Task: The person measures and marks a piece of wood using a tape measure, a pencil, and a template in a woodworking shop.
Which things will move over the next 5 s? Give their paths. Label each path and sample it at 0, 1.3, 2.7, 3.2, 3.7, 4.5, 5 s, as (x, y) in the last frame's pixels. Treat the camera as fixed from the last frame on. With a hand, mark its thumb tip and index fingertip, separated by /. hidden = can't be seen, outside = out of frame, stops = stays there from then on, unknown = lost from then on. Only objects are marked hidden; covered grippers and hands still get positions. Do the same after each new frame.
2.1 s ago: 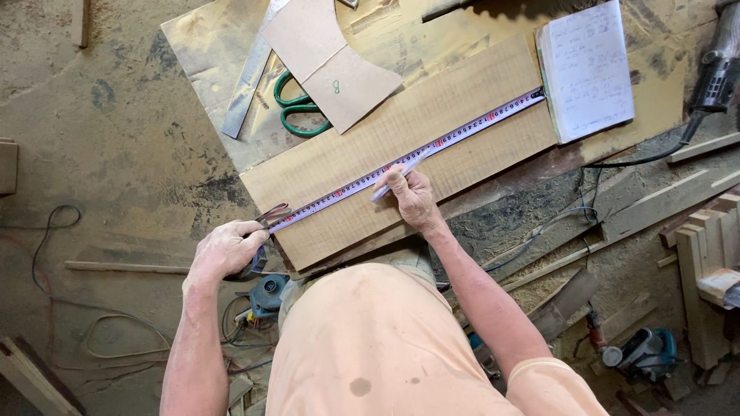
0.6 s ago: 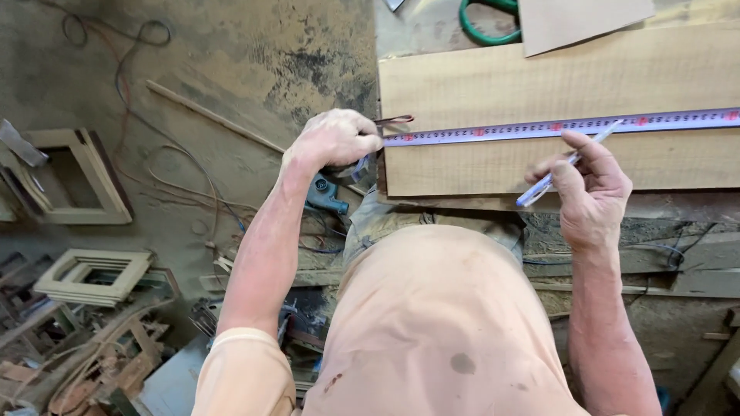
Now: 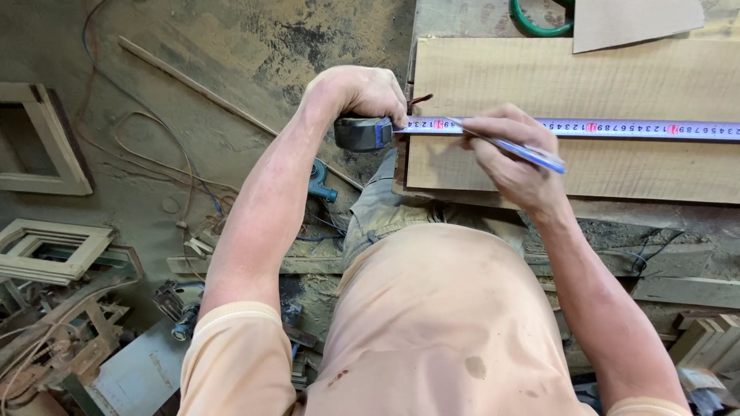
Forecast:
blue and black tape measure: (362, 134) (366, 130) (359, 133) (362, 137) (368, 156) (611, 122) outside
blue and white pen: (509, 146) (459, 124) hidden hidden outside outside outside
left hand: (399, 124)/(403, 130) (404, 126)/(396, 127) (396, 125)/(394, 131) (401, 135)/(403, 135) (404, 146)/(408, 156) (679, 60)/(634, 98) (739, 51)/(720, 43)
right hand: (472, 137)/(461, 126) (432, 124)/(427, 120) unknown

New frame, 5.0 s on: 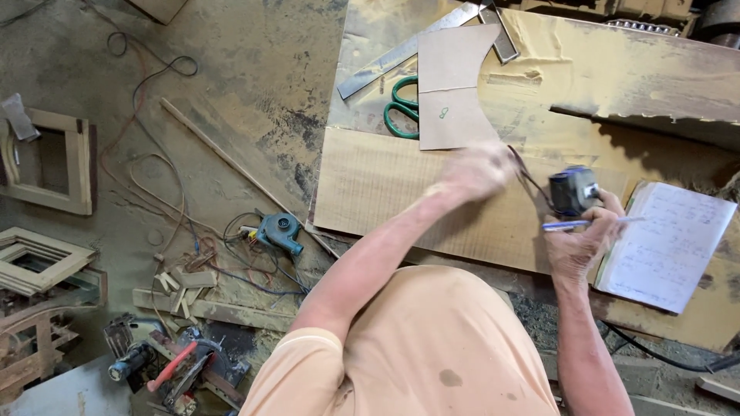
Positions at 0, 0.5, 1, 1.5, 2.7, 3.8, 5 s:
blue and black tape measure: (572, 191) (573, 202) (555, 201) stops
blue and white pen: (590, 223) (585, 243) (397, 251) (339, 223) (336, 222) (336, 223) (317, 209)
curved cardboard template: (451, 89) (447, 87) (301, 180) (296, 175) (293, 171) (295, 170) (271, 187)
left hand: (504, 164)/(505, 159) (439, 120)/(422, 116) (289, 198)/(291, 196) (292, 183)/(287, 181) (292, 171)/(285, 169) (288, 181)/(275, 140) (260, 189)/(258, 172)
right hand: (547, 203)/(586, 215) (567, 233)/(578, 232) (380, 240)/(389, 230) (324, 230)/(332, 220) (318, 227)/(317, 214) (319, 226)/(319, 215) (288, 209)/(303, 211)

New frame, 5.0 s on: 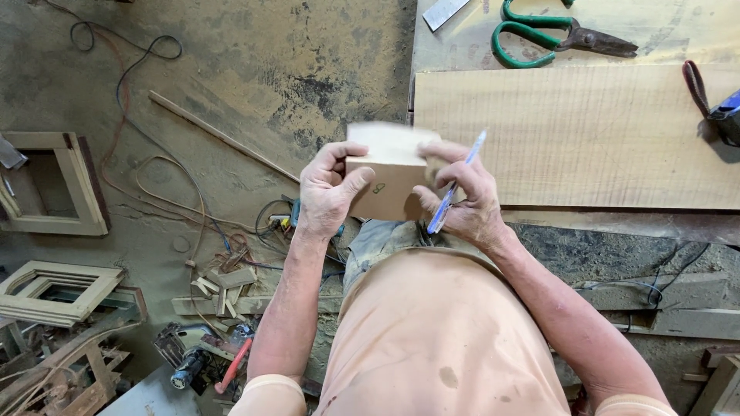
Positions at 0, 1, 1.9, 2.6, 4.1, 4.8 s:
blue and white pen: (457, 183) (446, 200) (446, 200) (441, 203) (459, 192) (476, 99)
curved cardboard template: (390, 165) (387, 143) stops
left hand: (370, 170)/(361, 149) (374, 138)/(367, 130) (383, 145)/(377, 122) (409, 158)/(383, 121) stops
right hand: (415, 189)/(439, 188) (424, 204)/(430, 202) (424, 203)/(429, 202) (423, 202)/(426, 198) (431, 190)/(431, 179) (450, 87)/(450, 76)

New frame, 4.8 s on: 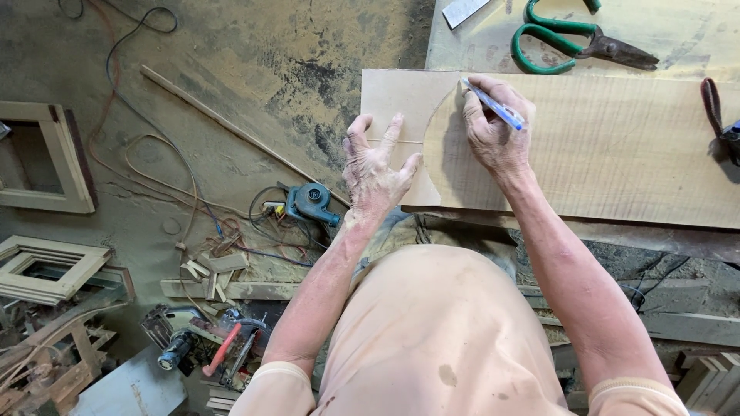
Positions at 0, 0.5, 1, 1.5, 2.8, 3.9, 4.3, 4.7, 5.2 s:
blue and white pen: (494, 104) (487, 107) (485, 115) (554, 207) (671, 119) (525, 86) (532, 75) (508, 121) (444, 115)
curved cardboard template: (395, 140) (396, 140) (396, 138) (432, 163) (668, 142) stops
metal try square: (465, 10) (465, 10) (465, 10) (465, 10) (466, 89) (466, 133) (463, 131) (463, 119) (465, 126)
left hand: (417, 155)/(399, 118) (417, 155)/(399, 118) (415, 157)/(397, 118) (411, 179)/(403, 152) (460, 177)/(445, 141) (479, 206)/(470, 186) (533, 123)/(525, 91) (500, 139)/(504, 124) (440, 130)/(447, 116)
right hand: (468, 89)/(469, 78) (466, 92)/(465, 80) (467, 103)/(462, 90) (513, 202)/(530, 190) (619, 112)/(650, 112) (507, 83)/(516, 82) (512, 78)/(520, 79) (503, 79)/(507, 70) (469, 119)/(505, 78)

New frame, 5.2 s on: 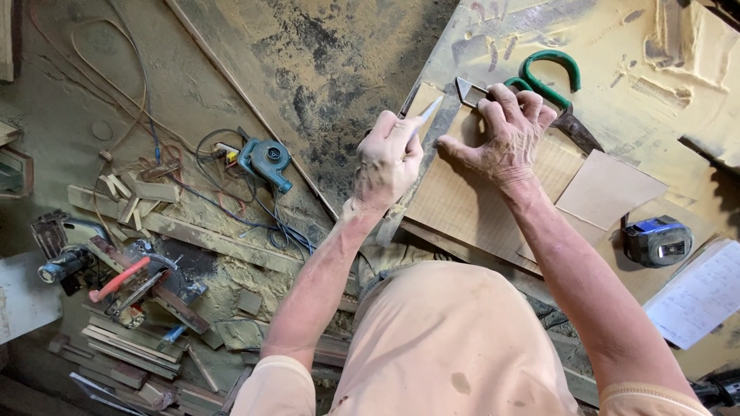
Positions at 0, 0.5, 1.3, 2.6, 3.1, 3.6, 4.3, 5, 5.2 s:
blue and black tape measure: (658, 242) (658, 242) (658, 242) (658, 242) (658, 242) (661, 243) (651, 246) (643, 235) (643, 235)
blue and white pen: (419, 121) (389, 196) (378, 222) (374, 208) (538, 181) (704, 120) (704, 120) (601, 144) (404, 213)
curved cardboard template: (587, 215) (587, 215) (587, 215) (587, 215) (587, 215) (578, 216) (538, 203) (360, 138) (360, 134)
metal try square: (432, 139) (425, 154) (423, 158) (499, 134) (695, 75) (611, 44) stops
left hand: (411, 134)/(421, 124) (386, 200)/(387, 200) (364, 233)/(366, 244) (360, 219)/(368, 204) (505, 192)/(521, 192) (613, 181)/(634, 140) (548, 188)/(551, 164) (355, 109)/(358, 94) (353, 103)/(355, 90)
right hand: (439, 134)/(482, 111) (437, 141)/(482, 112) (437, 141)/(480, 113) (588, 107)/(588, 94) (699, 143)/(725, 120) (639, 241)/(676, 227) (618, 206)/(627, 198) (595, 154)/(592, 150) (395, 216)/(401, 191)

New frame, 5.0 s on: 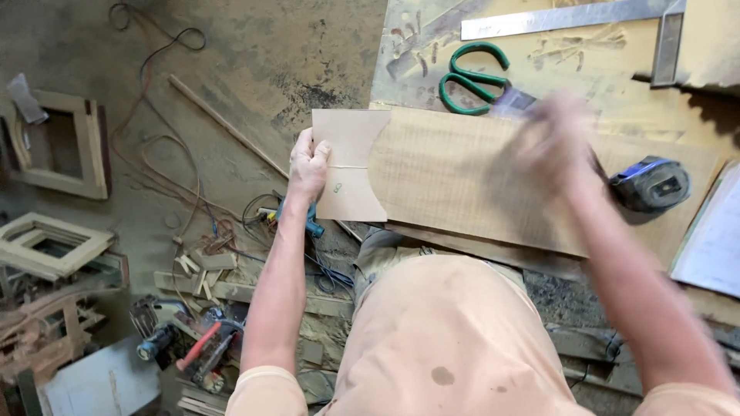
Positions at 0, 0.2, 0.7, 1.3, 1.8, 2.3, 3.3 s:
blue and white pen: (515, 106) (371, 213) (359, 214) (356, 218) (359, 219) (359, 220) (354, 240)
left hand: (327, 142)/(328, 131) (326, 138)/(326, 129) (324, 131)/(328, 123) (380, 111)/(386, 100) stops
right hand: (536, 118)/(531, 116) (380, 222)/(377, 198) (375, 216)/(368, 199) (373, 218)/(370, 201) (372, 219)/(369, 201) (367, 213)/(369, 203) (374, 230)/(368, 213)

